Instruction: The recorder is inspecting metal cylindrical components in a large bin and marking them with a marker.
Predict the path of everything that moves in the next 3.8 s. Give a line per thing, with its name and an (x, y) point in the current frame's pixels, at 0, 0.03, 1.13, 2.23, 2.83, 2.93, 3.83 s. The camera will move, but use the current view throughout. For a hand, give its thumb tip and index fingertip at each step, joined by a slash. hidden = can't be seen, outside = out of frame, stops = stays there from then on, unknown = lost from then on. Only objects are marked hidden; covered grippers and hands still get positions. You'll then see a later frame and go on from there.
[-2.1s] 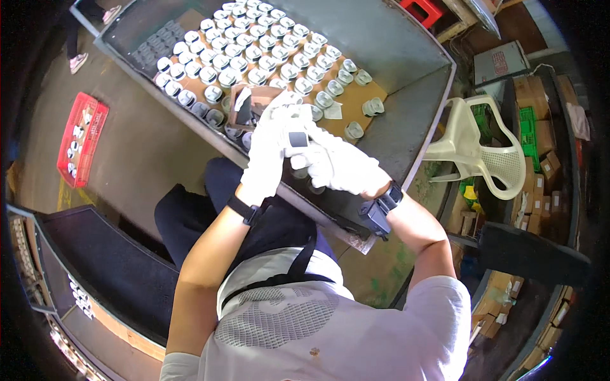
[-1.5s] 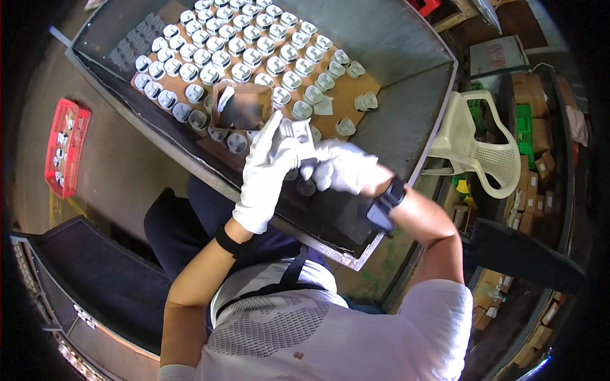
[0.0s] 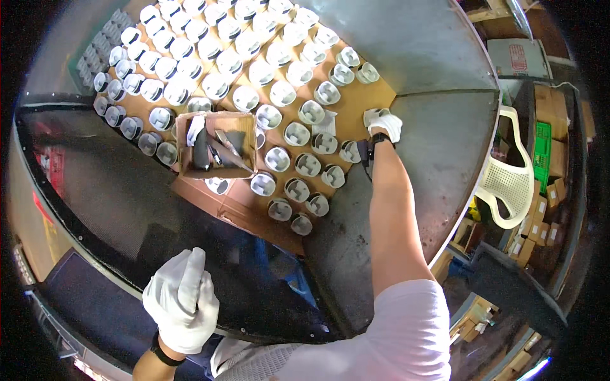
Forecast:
silver metal piston: (374, 118) (374, 118) (348, 124) stops
silver metal piston: (382, 118) (382, 118) (374, 118) (183, 118) (173, 281) (170, 276) (168, 268)
left hand: (200, 276)/(204, 255) (200, 276)/(204, 255) (198, 275)/(203, 256) (195, 256)/(191, 246) (199, 227)/(152, 181) (178, 246)/(165, 195) (171, 235)/(141, 199)
right hand: (380, 113)/(384, 118) (379, 116)/(383, 122) (365, 122)/(389, 106) (194, 124)/(193, 106) (189, 283)/(173, 228) (201, 300)/(183, 253) (267, 315)/(274, 297)

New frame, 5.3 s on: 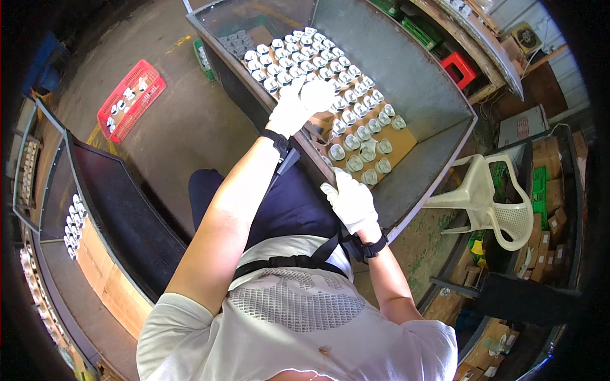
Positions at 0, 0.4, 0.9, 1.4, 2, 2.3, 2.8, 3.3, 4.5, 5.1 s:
silver metal piston: (317, 96) (317, 98) (326, 113) (327, 117) (329, 118) (331, 115) (327, 104) (320, 103) (316, 96) (298, 106)
left hand: (323, 103)/(315, 82) (326, 108)/(330, 95) (322, 97)/(333, 97) (320, 102)/(329, 102) (323, 101)/(335, 102) (323, 97)/(332, 102) (326, 111)/(328, 92) (321, 107)/(331, 97) (322, 101)/(315, 85) (312, 108)/(305, 100)
right hand: (326, 187)/(338, 172) (326, 189)/(339, 170) (327, 188)/(340, 169) (326, 188)/(338, 169) (326, 188)/(339, 169) (328, 189)/(340, 171) (326, 189)/(339, 170) (326, 190)/(340, 170) (366, 90)/(365, 82) (308, 135)/(308, 137)

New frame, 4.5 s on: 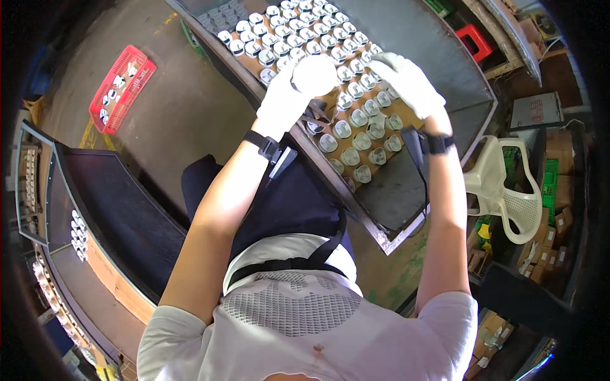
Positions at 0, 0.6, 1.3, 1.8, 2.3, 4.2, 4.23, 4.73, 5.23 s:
silver metal piston: (315, 76) (292, 92) (301, 112) (306, 92) (318, 96) (313, 80) stops
left hand: (322, 83)/(313, 63) (309, 93)/(300, 84) (284, 93)/(289, 89) (310, 92)/(297, 70) (303, 110)/(301, 80) (312, 87)/(301, 66) (314, 87)/(303, 65) (316, 84)/(309, 56) (319, 86)/(309, 61)
right hand: (375, 69)/(374, 58) (310, 110)/(310, 112) (300, 119)/(299, 118) (301, 118)/(301, 118) (303, 127)/(304, 126) (312, 109)/(319, 103) (316, 109)/(322, 105) (319, 112)/(330, 109) (321, 118)/(328, 117)

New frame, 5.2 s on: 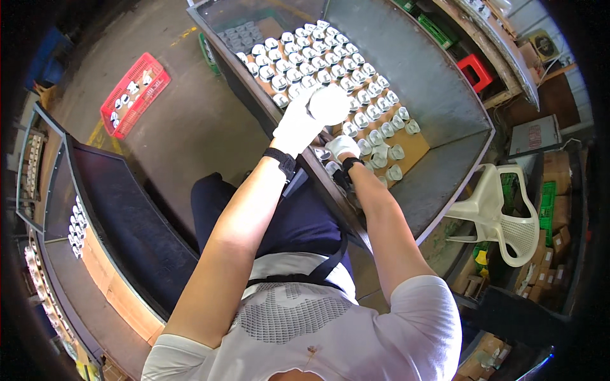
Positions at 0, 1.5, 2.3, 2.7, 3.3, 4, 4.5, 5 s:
silver metal piston: (328, 106) (331, 105) (331, 106) (330, 105) (298, 131) (255, 228) (234, 223) (190, 169)
black marker pen: hidden hidden hidden hidden (335, 78) (292, 129) (269, 99) (285, 132)
left hand: (333, 114)/(326, 90) (335, 114)/(341, 100) (326, 113)/(323, 90) (327, 112)/(325, 92) (310, 123)/(320, 110) (277, 148)/(299, 151) (251, 143)/(263, 157) (178, 131)/(193, 134)
right hand: (329, 145)/(336, 145) (334, 154)/(338, 152) (328, 154)/(332, 149) (330, 143)/(331, 143) (375, 87)/(367, 83) (294, 113)/(284, 116) (274, 65)/(271, 74) (260, 141)/(254, 131)

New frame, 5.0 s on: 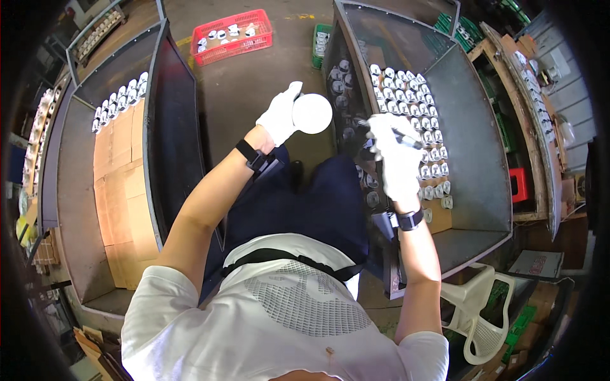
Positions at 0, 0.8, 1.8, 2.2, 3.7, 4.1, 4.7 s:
silver metal piston: (312, 113) (314, 117) outside (235, 10) hidden hidden hidden
black marker pen: (398, 136) (356, 142) (434, 176) (429, 169) (396, 144) (387, 160) (385, 157)
left hand: (298, 83)/(307, 94) (304, 87)/(318, 96) (215, 32)/(222, 32) (315, 95)/(324, 114) (397, 132)/(394, 115) (402, 133)/(406, 122) (393, 157)/(405, 151)
right hand: (378, 131)/(375, 121) (337, 141)/(338, 131) (421, 167)/(426, 172) (416, 161)/(419, 164) (402, 158)/(394, 167) (384, 166)/(384, 173) (467, 201)/(467, 207)

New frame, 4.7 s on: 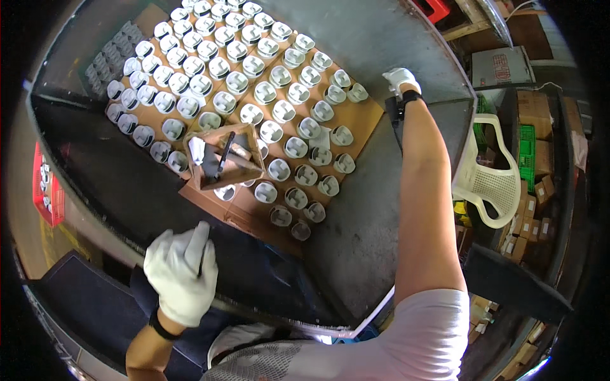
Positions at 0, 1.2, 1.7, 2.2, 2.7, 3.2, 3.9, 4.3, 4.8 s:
silver metal piston: (357, 93) (358, 104) (293, 119) (285, 172) (277, 241) (265, 249) (263, 269) (285, 253) (283, 259)
left hand: (205, 248)/(207, 228) (197, 260)/(203, 236) (203, 242)/(203, 232) (221, 225)/(228, 197) (290, 267)/(280, 210) (279, 257)/(282, 234) (283, 257)/(281, 249) (292, 252)/(298, 233) (287, 250)/(292, 234)
right hand: (380, 76)/(386, 81) (366, 108)/(361, 105) (298, 135)/(299, 120) (293, 174)/(288, 145) (287, 210)/(281, 182) (289, 217)/(281, 194) (288, 227)/(278, 209) (300, 206)/(289, 191) (295, 216)/(285, 189)

